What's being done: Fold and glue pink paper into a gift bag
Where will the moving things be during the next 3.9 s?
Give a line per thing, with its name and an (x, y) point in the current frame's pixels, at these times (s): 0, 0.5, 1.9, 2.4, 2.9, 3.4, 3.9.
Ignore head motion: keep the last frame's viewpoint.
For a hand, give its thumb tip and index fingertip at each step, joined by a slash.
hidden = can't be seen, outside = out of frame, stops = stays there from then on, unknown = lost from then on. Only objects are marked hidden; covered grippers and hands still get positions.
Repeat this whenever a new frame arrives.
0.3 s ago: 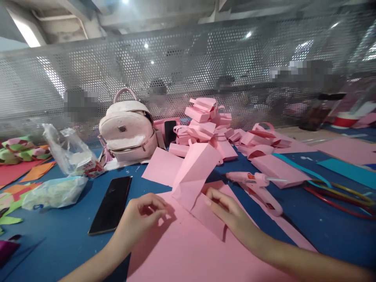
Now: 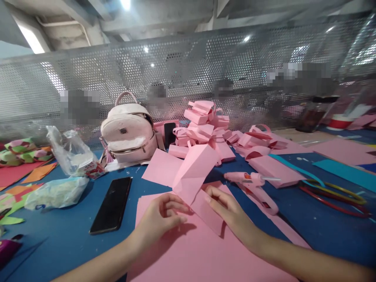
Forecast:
left hand: (188, 218)/(183, 207) (169, 198)/(171, 203) (152, 183)/(155, 189) (143, 173)/(146, 177) (173, 202)/(175, 203) (181, 201)/(177, 211) (179, 197)/(173, 205)

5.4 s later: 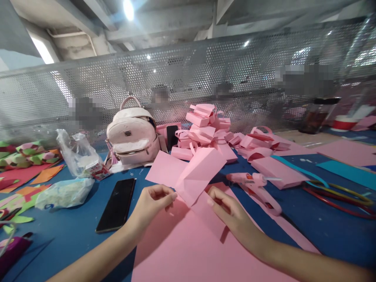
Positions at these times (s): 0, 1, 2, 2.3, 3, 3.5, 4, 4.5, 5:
left hand: (180, 195)/(177, 201) (182, 201)/(180, 204) (183, 200)/(179, 208) (183, 197)/(177, 205) (173, 187)/(172, 197) (173, 192)/(170, 195) (172, 194)/(172, 195) (170, 192)/(171, 197) (170, 195)/(164, 197)

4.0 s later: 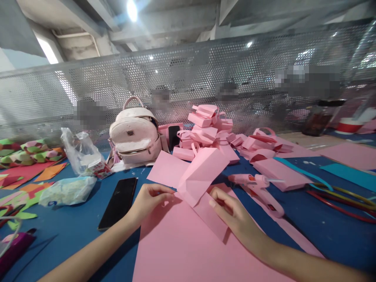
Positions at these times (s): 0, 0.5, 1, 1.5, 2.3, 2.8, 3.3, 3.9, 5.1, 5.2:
partly folded pink paper bag: (201, 189) (201, 188) (201, 188) (201, 189) (201, 189) (201, 188) (201, 188) (201, 189) (188, 206) (183, 207)
left hand: (174, 194)/(174, 195) (172, 191)/(172, 197) (171, 195)/(166, 196) (166, 183)/(165, 195) (169, 190)/(168, 195) (170, 188)/(173, 192) (169, 198)/(167, 199) (172, 199)/(168, 203) unknown
right hand: (208, 198)/(215, 209) (208, 198)/(218, 210) (207, 198)/(215, 209) (207, 198)/(213, 210) (207, 198)/(212, 209) (207, 198)/(210, 209) (207, 198)/(209, 208) (207, 199)/(209, 208) (200, 221)/(206, 230) (198, 225)/(203, 233)

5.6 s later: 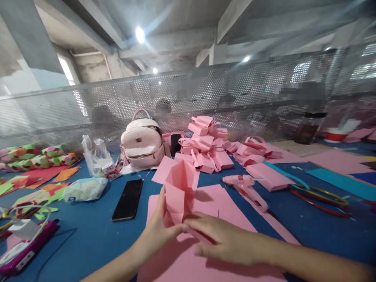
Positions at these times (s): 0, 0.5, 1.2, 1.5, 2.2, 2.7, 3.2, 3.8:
partly folded pink paper bag: (183, 200) (186, 201) (192, 192) (194, 199) (202, 211) (202, 207) (202, 204) (199, 214)
left hand: (187, 221)/(173, 185) (177, 200)/(178, 201) (181, 186)/(179, 201) (184, 196)/(188, 207) (188, 203)/(196, 198) (198, 233)/(193, 188) (192, 213)/(193, 185) (189, 200)/(185, 221)
right hand: (192, 256)/(181, 236) (207, 197)/(204, 201) (192, 188)/(188, 191) (190, 187)/(190, 193) (193, 187)/(187, 188) (194, 181)/(193, 190) (193, 181)/(186, 178) (193, 183)/(185, 187)

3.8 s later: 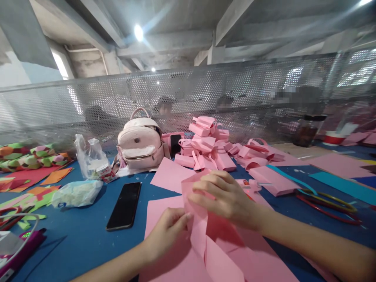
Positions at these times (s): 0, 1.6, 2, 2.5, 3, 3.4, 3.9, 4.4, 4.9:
partly folded pink paper bag: (209, 227) (191, 195) (191, 195) (192, 195) (194, 194) (190, 194) (188, 199) (189, 199) (182, 199)
left hand: (195, 210)/(191, 234) (184, 202)/(188, 190) (183, 204)/(187, 187) (181, 205)/(191, 194) (186, 214)/(187, 191) (187, 212)/(183, 183) (187, 209)/(185, 189) (179, 201)/(187, 192) (170, 191)/(177, 195)
right hand: (202, 191)/(192, 196) (208, 206)/(193, 210) (207, 207)/(194, 211) unknown

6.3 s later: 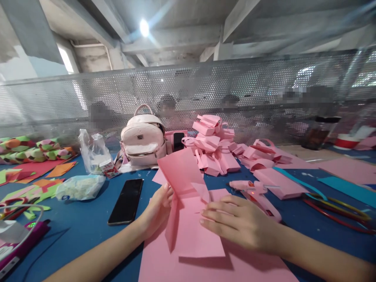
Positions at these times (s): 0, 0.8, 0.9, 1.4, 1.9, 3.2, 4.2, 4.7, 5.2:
partly folded pink paper bag: (188, 205) (193, 206) (193, 204) (195, 200) (195, 200) (193, 196) (202, 230) (205, 217) (203, 214)
left hand: (174, 183)/(186, 183) (172, 201)/(177, 195) (171, 198)/(175, 194) (172, 189)/(173, 187) (175, 187)/(174, 188) unknown
right hand: (218, 222)/(201, 223) (223, 214)/(209, 215) (224, 214)/(210, 214) (225, 210)/(212, 211) (224, 210)/(210, 212) (219, 210)/(206, 210) (191, 201)/(191, 198) (195, 184)/(200, 189) (205, 186)/(207, 190)

